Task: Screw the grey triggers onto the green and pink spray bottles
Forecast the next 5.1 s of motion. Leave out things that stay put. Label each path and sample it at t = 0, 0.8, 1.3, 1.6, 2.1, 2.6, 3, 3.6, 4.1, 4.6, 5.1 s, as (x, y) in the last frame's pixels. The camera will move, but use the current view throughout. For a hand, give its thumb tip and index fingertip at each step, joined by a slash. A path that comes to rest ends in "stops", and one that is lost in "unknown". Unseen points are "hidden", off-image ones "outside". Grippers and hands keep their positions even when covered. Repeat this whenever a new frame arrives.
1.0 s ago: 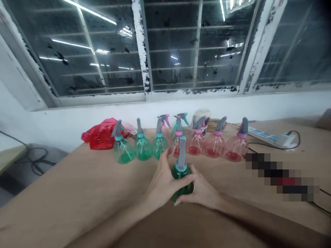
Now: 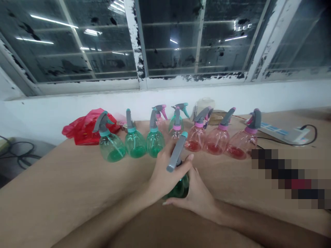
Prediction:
green spray bottle with grey trigger: (177, 175) (176, 176) (177, 174) (177, 175) (177, 176) (176, 175) (178, 174) (179, 176) (178, 175) (174, 183) (51, 191)
left hand: (190, 157)/(188, 147) (189, 155)/(188, 155) (191, 157)/(189, 149) (190, 155)/(185, 158) (188, 155)/(188, 149) (189, 155)/(188, 150) (188, 153)/(186, 155) (189, 154)/(188, 150) (189, 153)/(188, 153) (185, 177)/(177, 164) (84, 164)/(79, 162)
right hand: (165, 203)/(175, 163) (165, 204)/(174, 167) (166, 201)/(175, 162) (165, 203)/(174, 162) (166, 203)/(174, 166) (166, 204)/(174, 165) (165, 204)/(172, 163) (166, 203)/(172, 164) (167, 204)/(172, 164) (168, 203)/(168, 174) (167, 202)/(170, 172)

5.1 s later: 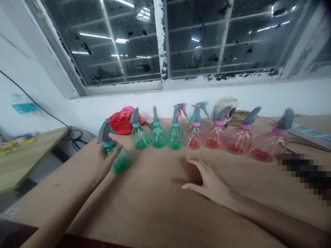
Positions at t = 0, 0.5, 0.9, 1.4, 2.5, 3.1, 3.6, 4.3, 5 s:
green spray bottle with grey trigger: (114, 153) (121, 134) stops
green spray bottle with grey trigger: (139, 132) (139, 132) (139, 132) hidden (201, 165) (201, 165) (200, 165) (200, 166) (203, 166)
left hand: (123, 144)/(119, 144) (125, 127)/(118, 128) (133, 133)/(125, 132) unknown
right hand: (185, 184)/(188, 161) (185, 186)/(186, 163) (185, 184)/(186, 163) (184, 188)/(184, 164) (187, 158)/(195, 136) (191, 147)/(194, 146) (190, 148)/(198, 143) (190, 148)/(203, 146) (192, 150)/(197, 146)

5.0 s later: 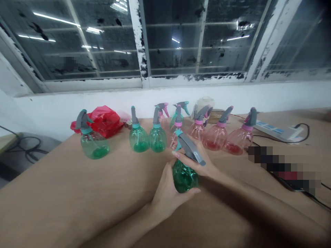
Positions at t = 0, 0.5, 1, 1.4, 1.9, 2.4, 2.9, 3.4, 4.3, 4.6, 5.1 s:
green spray bottle with grey trigger: (186, 169) (186, 169) (187, 170) (189, 172) (186, 168) (187, 170) (179, 186) (109, 154) (115, 135) stops
green spray bottle with grey trigger: (138, 134) (138, 134) (138, 134) (138, 134) (138, 134) (138, 134) (138, 134) (138, 134) (138, 137) (139, 138) (165, 178)
left hand: (197, 190)/(180, 158) (196, 190)/(181, 161) (198, 191)/(181, 161) (200, 195)/(184, 161) (197, 190)/(182, 160) (195, 193)/(184, 158) (188, 201)/(174, 171) (116, 161)/(105, 148) unknown
right hand: (174, 154)/(178, 150) (173, 156)/(175, 146) (175, 155)/(177, 149) (177, 155)/(180, 154) (173, 157)/(173, 145) (177, 153)/(185, 152) (159, 177)/(169, 151) (156, 188)/(158, 177) (158, 187)/(161, 186) (158, 188)/(159, 183) (156, 211)/(163, 168)

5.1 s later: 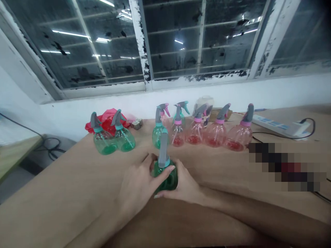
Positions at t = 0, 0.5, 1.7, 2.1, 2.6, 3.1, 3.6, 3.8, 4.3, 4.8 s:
green spray bottle with grey trigger: (165, 170) (178, 160) (179, 162) (178, 163) (178, 162) (177, 162) (179, 161) stops
left hand: (169, 167)/(156, 165) (191, 146)/(186, 136) (188, 144)/(189, 142) (187, 147)/(188, 147) (191, 148)/(190, 139) (188, 148)/(187, 147) (190, 147)/(191, 139) (191, 148)/(189, 138) (189, 145)/(186, 144) (192, 145)/(185, 136)
right hand: (157, 198)/(163, 162) (170, 187)/(177, 153) (170, 188)/(181, 154) (172, 192)/(179, 151) (173, 188)/(179, 153) (173, 191)/(179, 150) (175, 190)/(175, 153) (175, 189)/(174, 156) (174, 190)/(176, 150) (175, 187)/(176, 155)

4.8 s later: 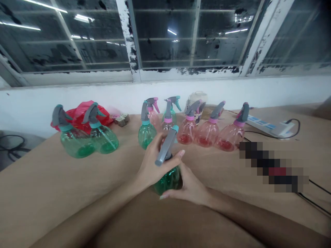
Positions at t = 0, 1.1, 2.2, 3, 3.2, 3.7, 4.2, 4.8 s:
green spray bottle with grey trigger: (167, 169) (165, 171) (124, 134) stops
green spray bottle with grey trigger: (146, 131) (146, 131) (146, 131) (150, 146) (156, 174) (162, 176) (166, 170) (167, 175)
left hand: (183, 151)/(175, 139) (176, 151)/(167, 136) (133, 132)/(118, 123) (153, 133)/(144, 136) (158, 161)/(143, 167) (176, 160)/(167, 143) (178, 154)/(179, 147) (187, 159)/(182, 144)
right hand: (162, 199)/(165, 160) (161, 198)/(166, 160) (157, 206)/(161, 165) (159, 190)/(166, 159) (156, 209)/(164, 157) (157, 208)/(157, 164) (161, 199)/(165, 156) (160, 205)/(164, 166)

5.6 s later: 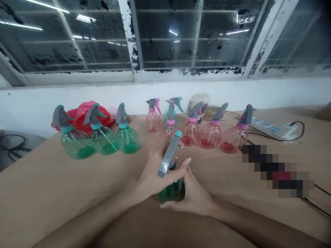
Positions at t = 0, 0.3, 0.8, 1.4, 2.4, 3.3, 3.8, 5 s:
left hand: (187, 161)/(181, 152) (182, 155)/(181, 156) (184, 158)/(182, 153) (181, 155)/(181, 158) (181, 155)/(180, 159) (182, 157)/(181, 158) (181, 157)/(182, 159) (181, 155)/(178, 161)

